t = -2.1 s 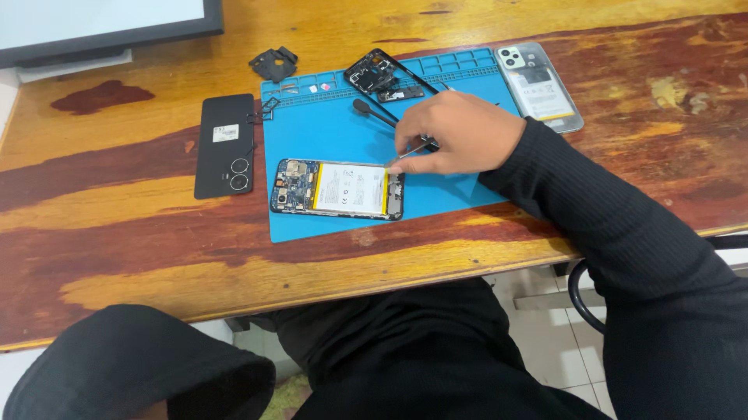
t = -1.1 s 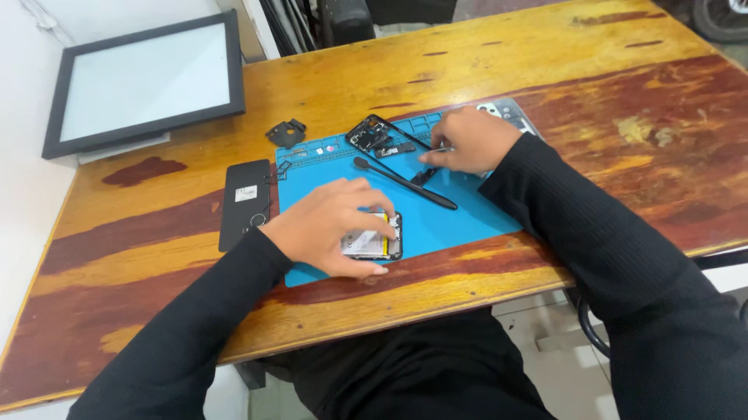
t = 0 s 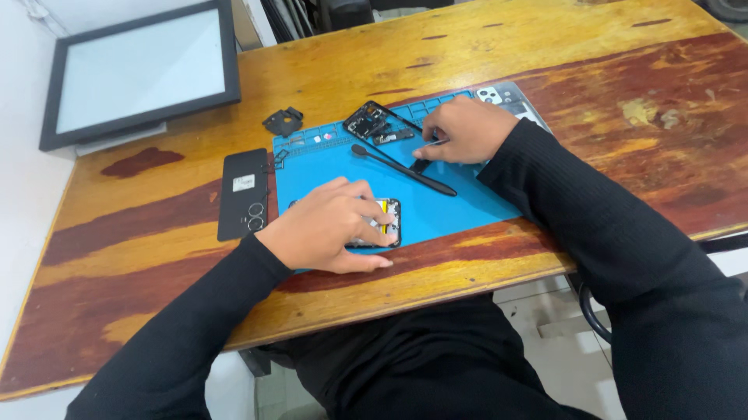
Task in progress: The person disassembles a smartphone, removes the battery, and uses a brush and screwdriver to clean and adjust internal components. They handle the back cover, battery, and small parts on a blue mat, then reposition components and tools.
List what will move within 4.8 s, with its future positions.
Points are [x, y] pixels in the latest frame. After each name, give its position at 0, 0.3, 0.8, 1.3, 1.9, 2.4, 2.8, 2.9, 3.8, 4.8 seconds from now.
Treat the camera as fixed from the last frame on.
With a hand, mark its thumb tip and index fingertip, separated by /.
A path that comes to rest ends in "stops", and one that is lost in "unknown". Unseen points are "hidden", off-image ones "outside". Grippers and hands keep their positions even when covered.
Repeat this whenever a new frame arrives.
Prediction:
opened smartphone with exposed battery: [360, 228] [355, 232] [355, 233] [336, 226] stops
black plastic phone midframe: [390, 133] [386, 133] [392, 134] [370, 112] [339, 172] [345, 180] [354, 174] [354, 175] [329, 222] [332, 224]
metal pry tool: [437, 142] [437, 144] [439, 129] [427, 96] [392, 151] [395, 167] [395, 151] [395, 152] [375, 239] [394, 209]
left hand: [382, 273]/[386, 244] [380, 270]/[388, 242] [380, 257]/[375, 237] [331, 166]/[317, 113] [284, 160]/[283, 154] [284, 168]/[282, 161] [249, 176]/[228, 150] [252, 179]/[229, 157] [300, 256]/[310, 190] [293, 261]/[305, 196]
right hand: [418, 158]/[434, 142] [427, 160]/[436, 141] [438, 137]/[441, 134] [417, 99]/[424, 97] [379, 157]/[377, 146] [377, 174]/[382, 167] [386, 156]/[389, 151] [385, 157]/[389, 150] [368, 263]/[349, 224] [394, 263]/[376, 199]

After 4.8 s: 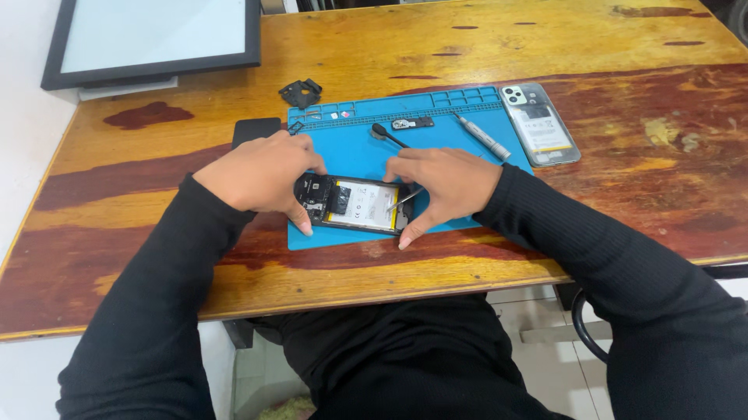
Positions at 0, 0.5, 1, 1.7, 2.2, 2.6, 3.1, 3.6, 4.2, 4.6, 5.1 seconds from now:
metal pry tool: [411, 196] [410, 193] [409, 192] [402, 193] [407, 193] [408, 197] [412, 194] [408, 191] [409, 191] [415, 155] [424, 155]
left hand: [303, 237]/[321, 173] [344, 244]/[369, 180] [357, 244]/[382, 181] [361, 241]/[384, 180] [319, 237]/[346, 175] [295, 232]/[313, 175] [299, 225]/[317, 172] [305, 221]/[300, 178] [306, 221]/[307, 174] [308, 206]/[332, 166] [362, 233]/[384, 156]
right hand: [406, 250]/[393, 184] [402, 246]/[392, 182] [401, 242]/[396, 184] [402, 240]/[398, 185] [404, 242]/[399, 183] [406, 239]/[409, 187] [408, 240]/[410, 188] [403, 240]/[407, 186] [400, 234]/[391, 167] [389, 165]/[388, 179] [394, 152]/[382, 156]

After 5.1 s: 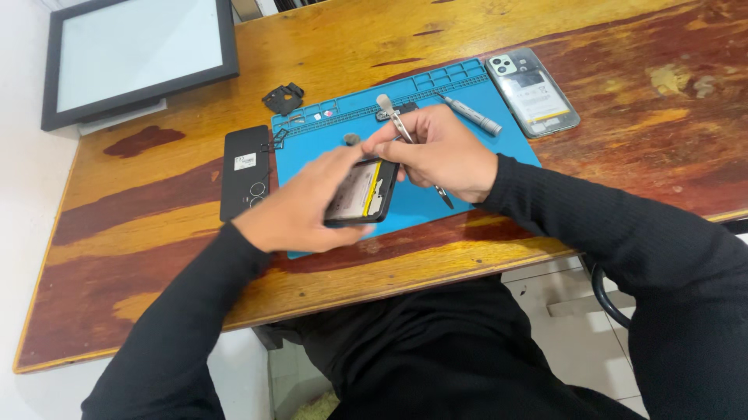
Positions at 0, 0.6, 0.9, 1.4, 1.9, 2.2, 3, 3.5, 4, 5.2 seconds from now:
opened smartphone with exposed battery: [349, 194] [356, 220] [353, 181] [345, 174] [352, 156] [356, 156] [350, 150] [353, 164] [364, 178] [347, 168]
black plastic phone midframe: [349, 194] [358, 222] [355, 180] [345, 174] [351, 152] [355, 150] [348, 136] [352, 156] [364, 176] [350, 163]
metal pry tool: [411, 146] [401, 197] [402, 209] [405, 210] [430, 157] [433, 167] [426, 142] [409, 176] [406, 187] [415, 199]
left hand: [359, 235]/[370, 153] [343, 235]/[379, 179] [333, 210]/[366, 154] [344, 194]/[352, 133] [337, 170]/[343, 147] [344, 170]/[346, 144] [308, 157]/[300, 136] [306, 161]/[305, 150] [343, 185]/[343, 171] [342, 181]/[328, 137]
right hand: [379, 147]/[368, 153] [377, 234]/[359, 184] [386, 202]/[340, 200] [393, 196]/[362, 176] [388, 154]/[376, 132] [387, 157]/[380, 138] [403, 138]/[408, 128] [388, 172]/[377, 152] [387, 196]/[381, 174] [377, 187]/[402, 175]

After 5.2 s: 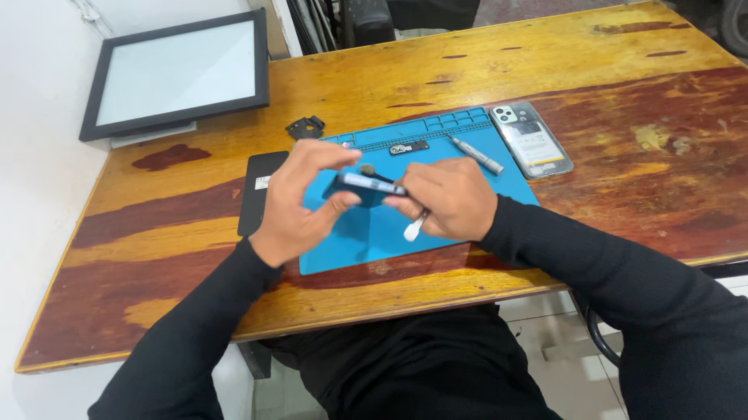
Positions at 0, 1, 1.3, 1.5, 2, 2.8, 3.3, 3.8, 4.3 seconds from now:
opened smartphone with exposed battery: [363, 188] [346, 194] [329, 182] [327, 178] [343, 189] [360, 214] [368, 215] [370, 222] [362, 227]
black plastic phone midframe: [367, 183] [347, 192] [332, 176] [331, 172] [345, 188] [365, 214] [372, 214] [374, 222] [366, 226]
metal pry tool: [421, 219] [382, 232] [387, 230] [384, 221] [386, 226] [403, 233] [430, 159] [424, 168] [449, 177]
left hand: [360, 198]/[351, 159] [347, 190]/[339, 184] [305, 151]/[301, 142] [312, 158]/[304, 141] [346, 190]/[345, 184] [354, 239]/[359, 188] [357, 246]/[352, 191] [363, 235]/[358, 195] [359, 206]/[357, 186]
right hand: [387, 207]/[411, 198] [360, 222]/[392, 218] [363, 223]/[396, 216] [362, 213]/[393, 210] [366, 218]/[396, 218] [396, 257]/[407, 232] [419, 174]/[432, 159] [435, 171]/[430, 167] [475, 121]/[474, 116]

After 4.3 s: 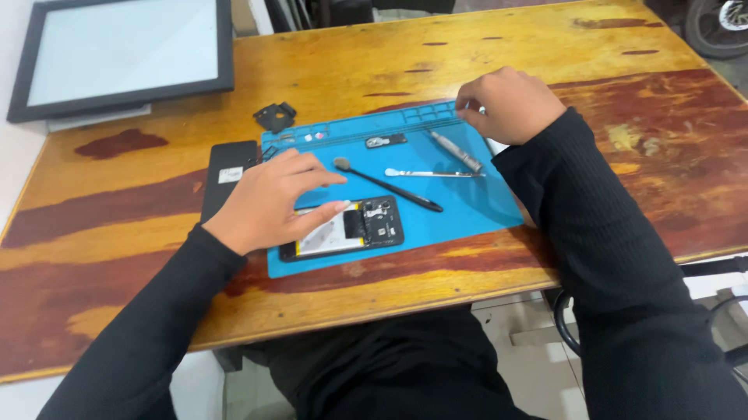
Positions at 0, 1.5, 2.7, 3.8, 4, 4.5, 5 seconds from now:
black cleaning brush: [389, 187] [383, 167] [383, 142] [392, 144] stops
silver precision screwdriver: [456, 150] hidden hidden hidden hidden [458, 149] [423, 122]
small black speaker module: [386, 140] [392, 127] [390, 152] [403, 116] [397, 136] stops
left hand: [342, 207]/[339, 185] [357, 169]/[345, 159] [384, 165]/[385, 157] [350, 138]/[357, 127] [359, 159]/[360, 146] [363, 171]/[345, 158] [353, 128]/[349, 130]
right hand: [463, 115]/[462, 109] [402, 128]/[403, 122] [397, 149]/[389, 143] [415, 118]/[412, 113] [406, 129]/[403, 124] [442, 149]/[449, 137] [411, 126]/[408, 114]

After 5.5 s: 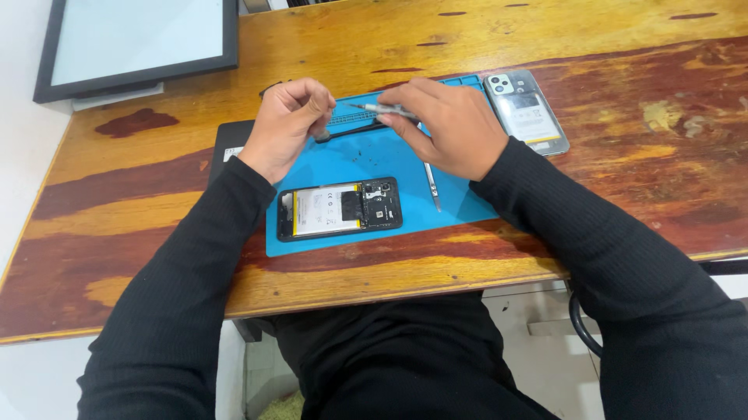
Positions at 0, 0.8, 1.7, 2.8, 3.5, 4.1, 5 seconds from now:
silver precision screwdriver: [397, 112] [376, 132] [378, 133] [394, 127] [395, 103] [381, 130] [376, 133]
left hand: [326, 93]/[329, 114] [332, 132]/[328, 136] [329, 130]/[326, 133] [350, 133]/[342, 127] [372, 156]/[368, 154] [368, 145]/[372, 173] [364, 141]/[368, 164]
right hand: [384, 121]/[385, 102] [371, 145]/[368, 124] [372, 142]/[370, 125] [386, 136]/[384, 113] [389, 111]/[419, 70] [378, 139]/[386, 97] [375, 144]/[381, 109]

